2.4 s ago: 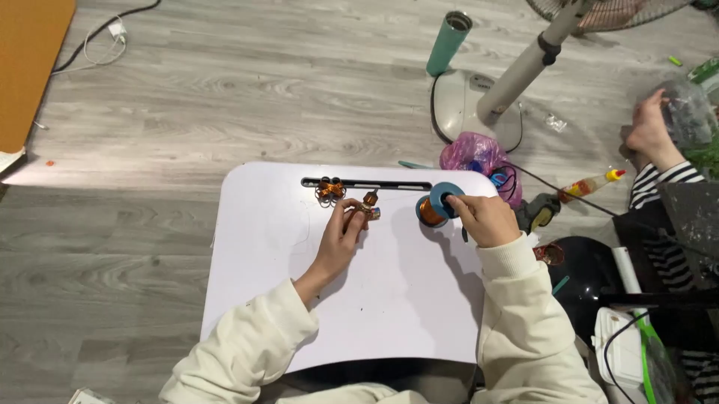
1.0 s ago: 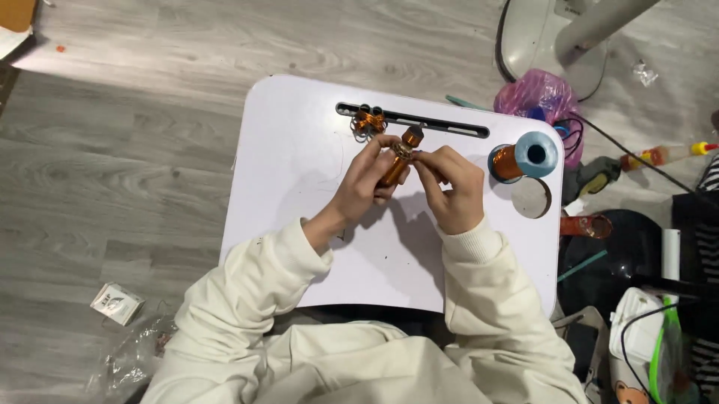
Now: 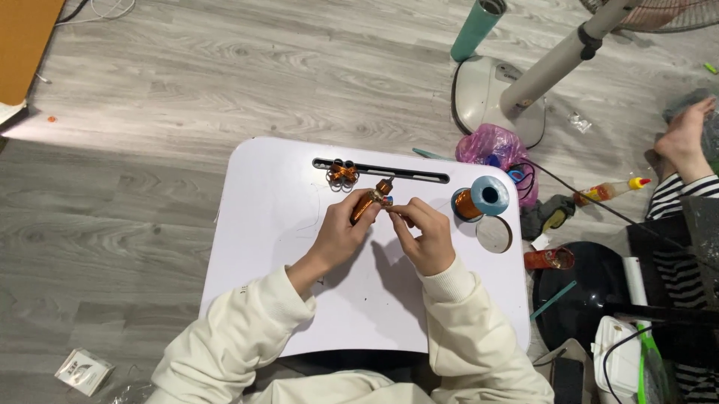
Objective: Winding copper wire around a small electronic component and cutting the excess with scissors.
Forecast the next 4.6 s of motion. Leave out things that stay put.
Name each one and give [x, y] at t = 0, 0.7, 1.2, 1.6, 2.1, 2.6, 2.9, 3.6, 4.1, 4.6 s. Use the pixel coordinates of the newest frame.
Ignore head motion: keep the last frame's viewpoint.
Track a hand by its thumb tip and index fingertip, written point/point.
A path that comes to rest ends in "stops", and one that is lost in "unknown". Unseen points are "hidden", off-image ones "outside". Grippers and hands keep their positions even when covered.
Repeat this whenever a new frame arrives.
copper-wound cylindrical winding tool: [370, 201] [373, 212] [381, 215] [376, 216] [380, 220] [385, 228] [386, 232] [393, 233] stops
left hand: [377, 205]/[379, 197] [384, 219]/[378, 217] [380, 214]/[385, 224] [382, 222]/[380, 219] [381, 228]/[383, 213] [384, 239]/[384, 217] [391, 243]/[388, 222] [395, 242]/[392, 226] stops
right hand: [393, 212]/[388, 211] [394, 222]/[390, 224] [397, 230]/[393, 229] [391, 230]/[389, 229] [396, 229]/[394, 231] [396, 227]/[397, 229] [394, 226]/[396, 229] [401, 223]/[401, 224] stops

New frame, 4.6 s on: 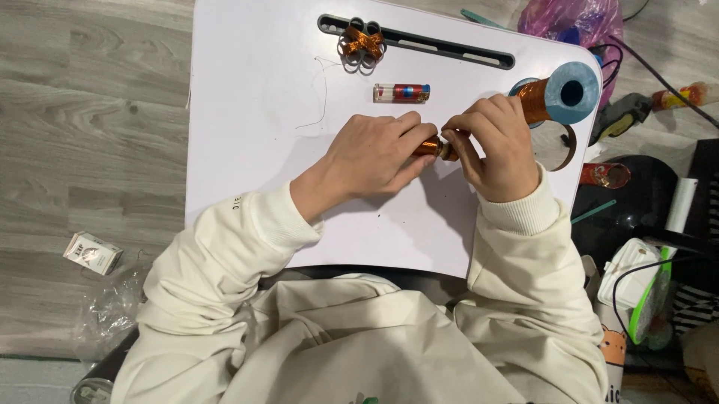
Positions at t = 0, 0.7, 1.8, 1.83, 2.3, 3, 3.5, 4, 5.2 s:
copper-wound cylindrical winding tool: [429, 146] [432, 149] [436, 144] [436, 145] [438, 144] [438, 145] [436, 141] [432, 136] [446, 145]
left hand: [432, 159]/[430, 135] [437, 163]/[443, 127] [440, 151]/[442, 130] [441, 151]/[442, 130] [443, 152]/[442, 129] [443, 159]/[448, 128] [440, 156]/[441, 125] [434, 146]/[444, 119] [442, 156]/[452, 124]
right hand: [447, 124]/[446, 128] [448, 125]/[448, 131] [447, 151]/[455, 132] [446, 151]/[454, 132] [445, 150]/[455, 135] [444, 150]/[452, 138] [444, 151]/[447, 130] [433, 154]/[450, 120] [446, 148]/[459, 137]

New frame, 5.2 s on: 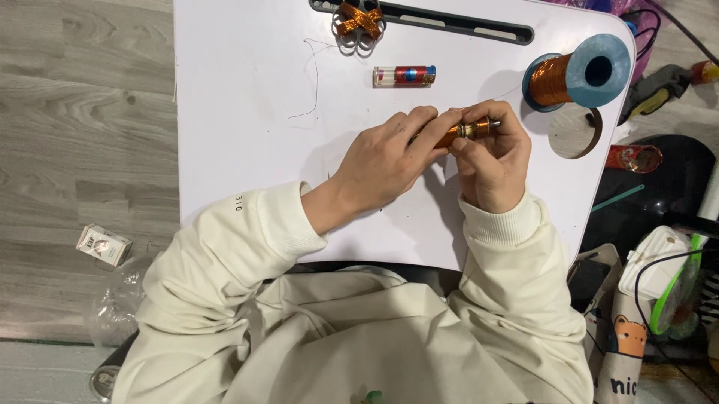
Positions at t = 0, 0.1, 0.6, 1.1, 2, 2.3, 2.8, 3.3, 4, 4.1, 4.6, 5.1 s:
copper-wound cylindrical winding tool: [452, 134] [451, 133] [444, 134] [439, 140] [444, 174] [439, 160] [441, 158] [441, 158] [440, 167] stops
left hand: [447, 147]/[457, 111] [448, 147]/[459, 107] [455, 155]/[449, 113] [448, 156]/[445, 126] [450, 186]/[454, 164] [447, 173]/[445, 150] [444, 172]/[445, 143] [444, 169]/[443, 142] [446, 179]/[447, 156] [445, 178]/[446, 153] [445, 182]/[446, 159] [446, 182]/[446, 160]
right hand: [453, 137]/[468, 123] [452, 136]/[467, 123] [451, 137]/[475, 126] [474, 131]/[458, 113] [479, 119]/[466, 117] [468, 160]/[495, 106] [449, 164]/[455, 133] [451, 163]/[456, 133] [460, 149]/[461, 142] stops

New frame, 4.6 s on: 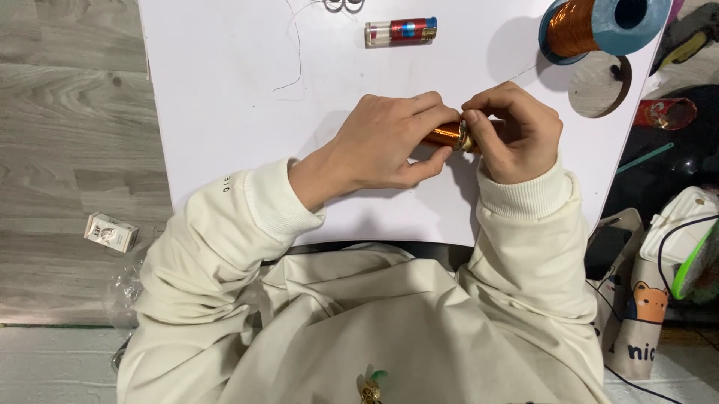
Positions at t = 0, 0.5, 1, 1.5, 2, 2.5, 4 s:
copper-wound cylindrical winding tool: [446, 134] [447, 133] [446, 131] [445, 133] [441, 133] [443, 131] [440, 115]
left hand: [452, 152]/[454, 126] [454, 151]/[454, 127] [453, 147]/[454, 123] [453, 151]/[453, 120] [443, 151]/[446, 119] [450, 152]/[449, 119] [446, 123]/[450, 104]
right hand: [471, 108]/[470, 108] [468, 107]/[468, 105] [473, 108]/[471, 103] [458, 137]/[461, 118] [449, 130]/[455, 121] [453, 130]/[460, 122] [449, 132]/[456, 97]

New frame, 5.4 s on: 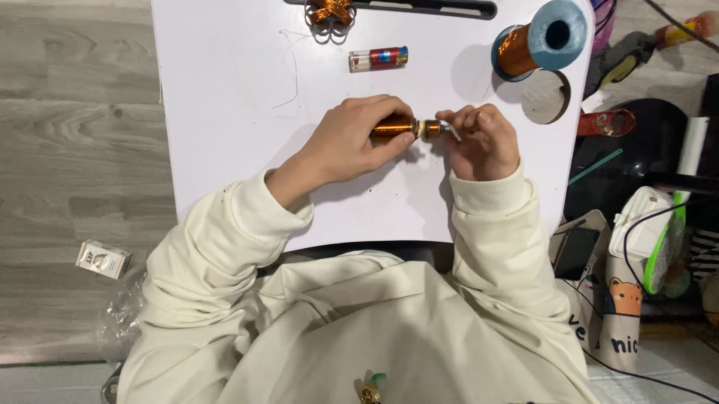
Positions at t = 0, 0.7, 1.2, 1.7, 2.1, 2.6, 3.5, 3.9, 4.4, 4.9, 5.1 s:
copper-wound cylindrical winding tool: [402, 128] [446, 132] [577, 170] outside [427, 35] [401, 109] [487, 150] [452, 148] [433, 125] [549, 82] [557, 2]
blue spool of copper wire: [537, 44] [537, 44] [533, 43] [517, 58] [533, 63] [516, 55] [504, 55] [515, 58] stops
left hand: [409, 135]/[413, 120] [457, 140]/[465, 125] [592, 191]/[578, 169] outside [434, 44]/[419, 56] [407, 120]/[399, 102] [474, 157]/[477, 136] [447, 158]/[442, 137] [444, 134]/[433, 113] [555, 99]/[543, 74] [569, 14]/[545, 4]
right hand: [481, 112]/[471, 125] [580, 96]/[601, 71] [499, 69]/[535, 48] [486, 85]/[522, 41] [498, 83]/[559, 19] [497, 77]/[527, 53] [499, 81]/[519, 64] [463, 114]/[467, 113] [500, 117]/[492, 119] [530, 77]/[521, 84] [527, 63]/[521, 69]

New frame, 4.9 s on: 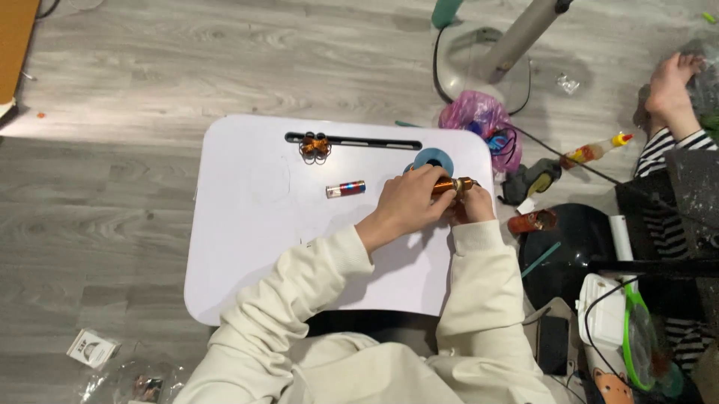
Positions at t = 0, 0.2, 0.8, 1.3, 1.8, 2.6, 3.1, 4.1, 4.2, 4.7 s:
copper-wound cylindrical winding tool: [448, 185] [447, 144] [388, 150] [369, 191] [371, 229] [340, 217] [331, 238] [309, 257] [308, 256] [322, 249]
blue spool of copper wire: [428, 167] [428, 167] [421, 172] [417, 180] [414, 181] [413, 178] [412, 180] stops
left hand: [452, 194]/[446, 181] [453, 149]/[443, 144] [393, 151]/[390, 151] [379, 192]/[382, 186] [376, 231]/[378, 227] [344, 221]/[339, 212] [335, 241]/[339, 234] [314, 266]/[314, 241] [314, 264]/[314, 241] [329, 257]/[326, 232]
right hand: [455, 188]/[451, 192] [450, 178]/[447, 182] [407, 174]/[431, 151] [416, 195]/[412, 156] [428, 197]/[408, 165] [372, 202]/[368, 195] [389, 197]/[392, 204] [367, 246]/[366, 243] [369, 247]/[374, 247] [374, 250]/[365, 233]

